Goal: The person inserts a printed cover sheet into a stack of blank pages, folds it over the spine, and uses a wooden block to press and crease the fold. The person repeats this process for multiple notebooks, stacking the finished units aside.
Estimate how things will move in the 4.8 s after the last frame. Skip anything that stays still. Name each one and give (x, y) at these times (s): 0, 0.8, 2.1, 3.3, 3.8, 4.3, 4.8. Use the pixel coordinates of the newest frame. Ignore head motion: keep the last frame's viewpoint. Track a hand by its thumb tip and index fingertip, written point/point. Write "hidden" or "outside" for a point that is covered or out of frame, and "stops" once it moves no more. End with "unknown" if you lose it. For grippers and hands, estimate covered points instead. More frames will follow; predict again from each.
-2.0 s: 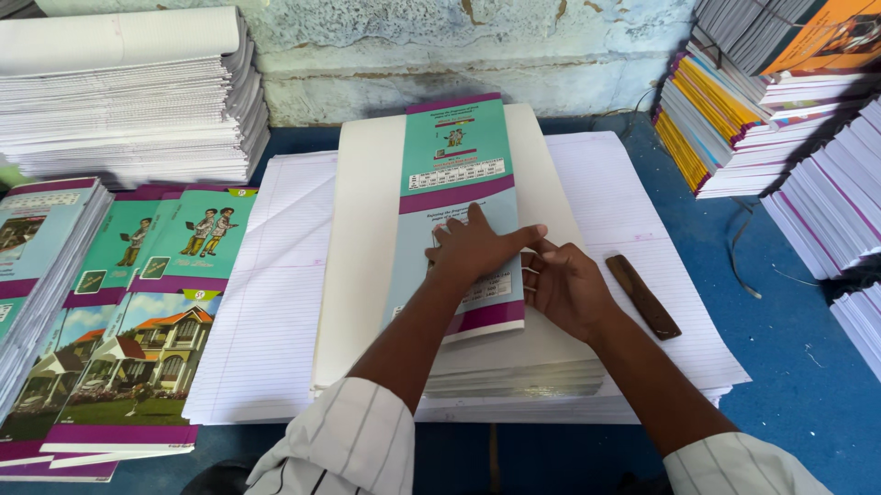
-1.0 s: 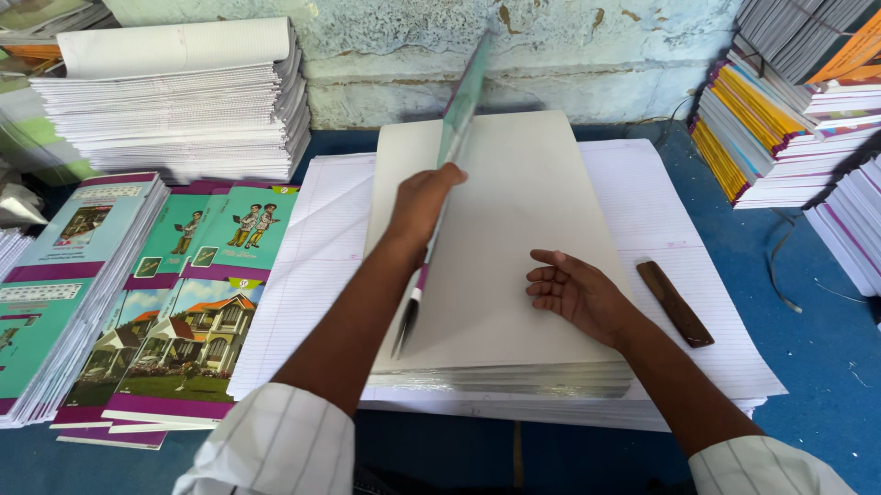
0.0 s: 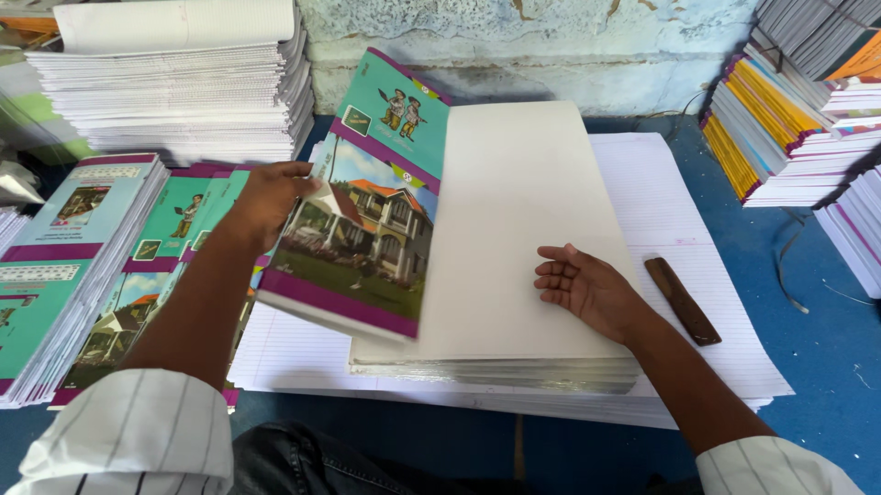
folded teal and purple notebook: (374, 182) (342, 208) (282, 200) (352, 214) (353, 210) (336, 211) (276, 229)
left hand: (318, 180)/(320, 171) (278, 235)/(282, 225) (214, 214)/(218, 208) (316, 248)/(315, 238) (332, 254)/(320, 242) (302, 259)/(295, 249) (224, 276)/(205, 255)
right hand: (569, 245)/(538, 256) (576, 245)/(544, 254) (572, 247)/(545, 255) (465, 297)/(462, 267) (466, 297)/(466, 266) (468, 299)/(477, 262) (467, 298)/(479, 264)

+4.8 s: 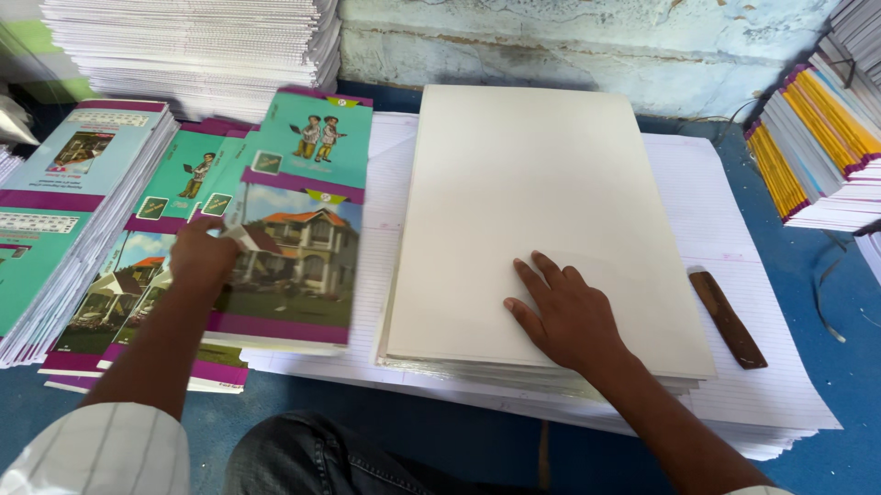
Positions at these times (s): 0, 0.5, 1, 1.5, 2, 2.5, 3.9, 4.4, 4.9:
folded teal and purple notebook: (299, 202) (238, 205) (216, 228) (210, 228) (238, 236) (245, 238) stops
left hand: (241, 248)/(221, 223) (155, 251)/(142, 219) (132, 269)/(119, 236) (131, 271)/(123, 242) (182, 272)/(182, 251) (256, 250)/(250, 231) (417, 303)/(400, 264) stops
right hand: (510, 301)/(523, 264) (508, 299)/(521, 262) (508, 297)/(522, 261) (511, 297)/(522, 261) (512, 298)/(524, 260) (514, 300)/(528, 264) (664, 310)/(704, 285) (661, 311)/(708, 283) (684, 299)/(700, 284)

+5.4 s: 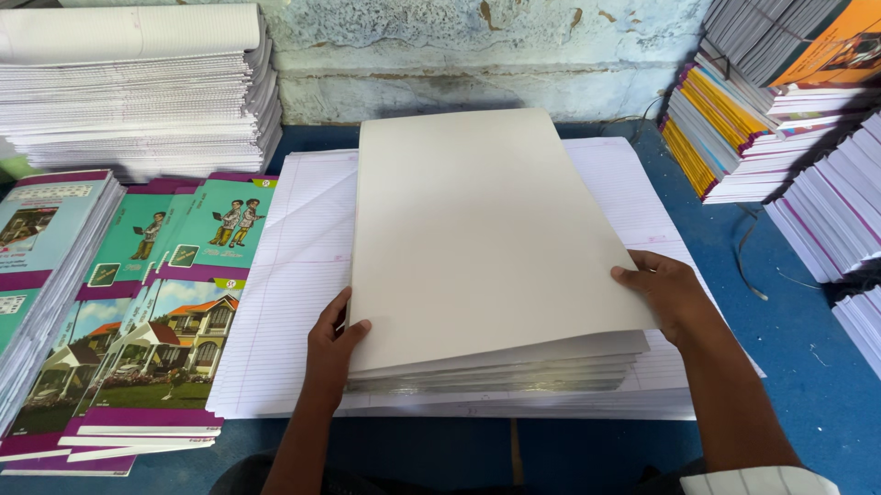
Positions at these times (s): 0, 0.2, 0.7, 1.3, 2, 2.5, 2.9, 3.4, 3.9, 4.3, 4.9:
printed cover sheet with white reverse: (483, 227) (484, 225) (484, 228) (505, 233) (541, 236) (544, 237) (543, 234) (540, 234) (538, 231) (529, 221) (493, 199)
left hand: (366, 322)/(350, 292) (353, 307)/(351, 293) (350, 301)/(358, 305) (389, 312)/(376, 320) (433, 314)/(410, 323) (434, 321)/(406, 313) (439, 320)/(465, 297) (462, 281)/(457, 277) (452, 270)/(453, 273) (448, 248)/(450, 263) (443, 241)/(449, 263)
right hand: (614, 270)/(618, 260) (619, 267)/(618, 264) (618, 277)/(621, 268) (636, 283)/(648, 259) (697, 242)/(681, 236) (705, 230)/(683, 232) (697, 224)/(672, 207) (653, 220)/(638, 197) (568, 255)/(565, 212) (506, 278)/(507, 232) (456, 307)/(451, 262)

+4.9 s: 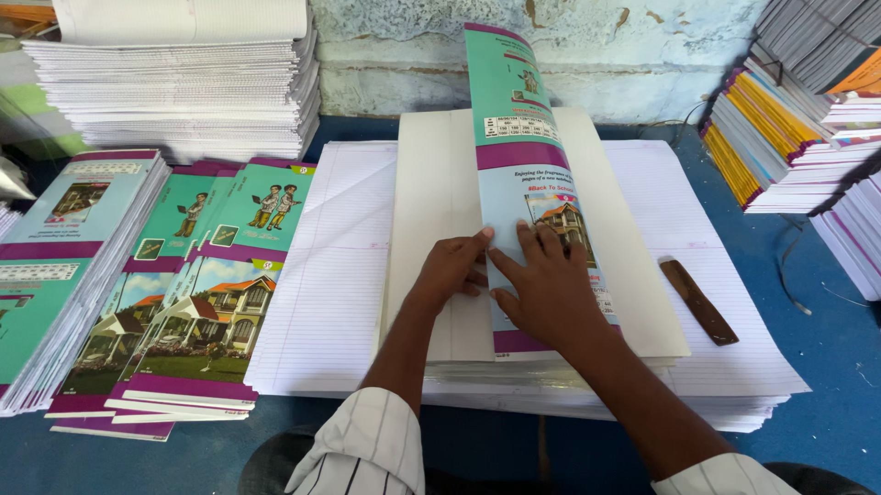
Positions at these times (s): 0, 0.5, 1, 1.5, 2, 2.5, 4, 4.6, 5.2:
printed cover sheet with white reverse: (534, 191) (520, 185) (508, 187) (515, 193) (515, 198) (517, 204) stops
left hand: (487, 230)/(489, 252) (475, 230)/(485, 248) (458, 226)/(472, 240) (466, 234)/(475, 249) (468, 238)/(446, 230) (470, 249)/(444, 241) (457, 250)/(445, 242) (467, 242)/(465, 235) (484, 253)/(481, 227)
right hand: (498, 295)/(495, 250) (520, 216)/(523, 197) (505, 195)/(521, 162) (513, 208)/(531, 171) (511, 216)/(527, 179) (512, 224)/(528, 190) (504, 230)/(522, 192) (503, 231)/(520, 193) (510, 234)/(521, 197)

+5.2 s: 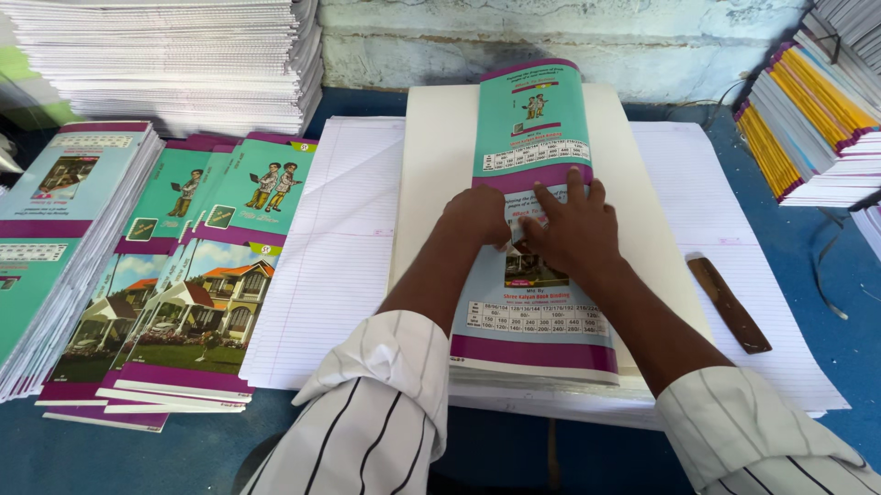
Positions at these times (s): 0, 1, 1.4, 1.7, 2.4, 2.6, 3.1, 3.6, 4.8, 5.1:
dark brown wooden block: (728, 304) (728, 304) (728, 304) (728, 304) (728, 304) (728, 304) (728, 304) (728, 304) (719, 268) (679, 227)
left hand: (497, 248)/(495, 219) (503, 244)/(503, 210) (505, 245)/(502, 215) (503, 248)/(502, 214) (507, 249)/(501, 214) (518, 255)/(502, 217) (528, 260)/(503, 214) (529, 264)/(503, 209) stops
right hand: (527, 228)/(541, 187) (530, 214)/(554, 169) (530, 210)/(553, 167) (533, 207)/(569, 161) (533, 203)/(566, 162) (541, 197)/(569, 163) (593, 176)/(599, 170) (695, 239)/(697, 223) (710, 269)/(720, 256) (682, 234)/(676, 209)

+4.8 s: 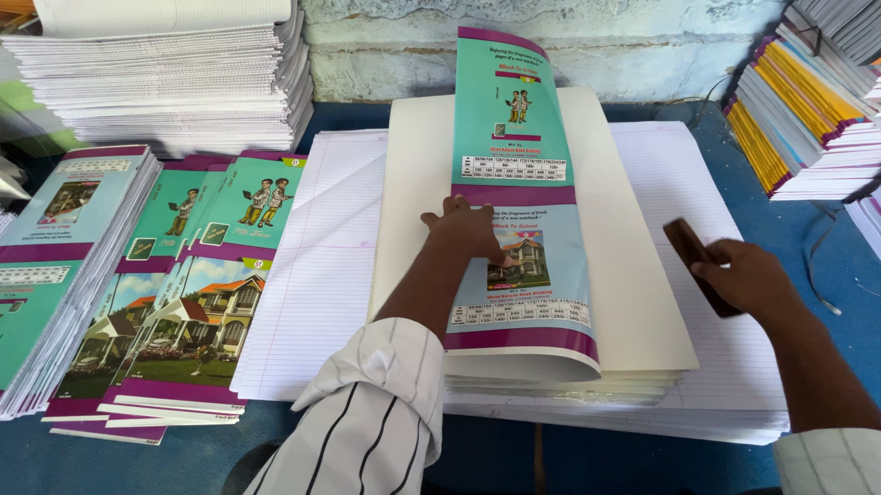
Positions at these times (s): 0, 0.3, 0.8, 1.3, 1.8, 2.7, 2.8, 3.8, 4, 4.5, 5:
dark brown wooden block: (703, 267) (652, 228) (588, 239) (583, 237) (572, 211) (566, 172) (566, 167) (563, 143) (563, 139) (565, 127) (566, 116)
right hand: (695, 268)/(706, 255) (659, 235)/(653, 210) (591, 248)/(580, 216) (588, 247)/(577, 215) (579, 218)/(570, 191) (572, 183)/(567, 158) (573, 179)/(568, 153) (569, 155)/(567, 132) (570, 151)/(569, 127) (570, 139)/(574, 115) (569, 127)/(575, 103)

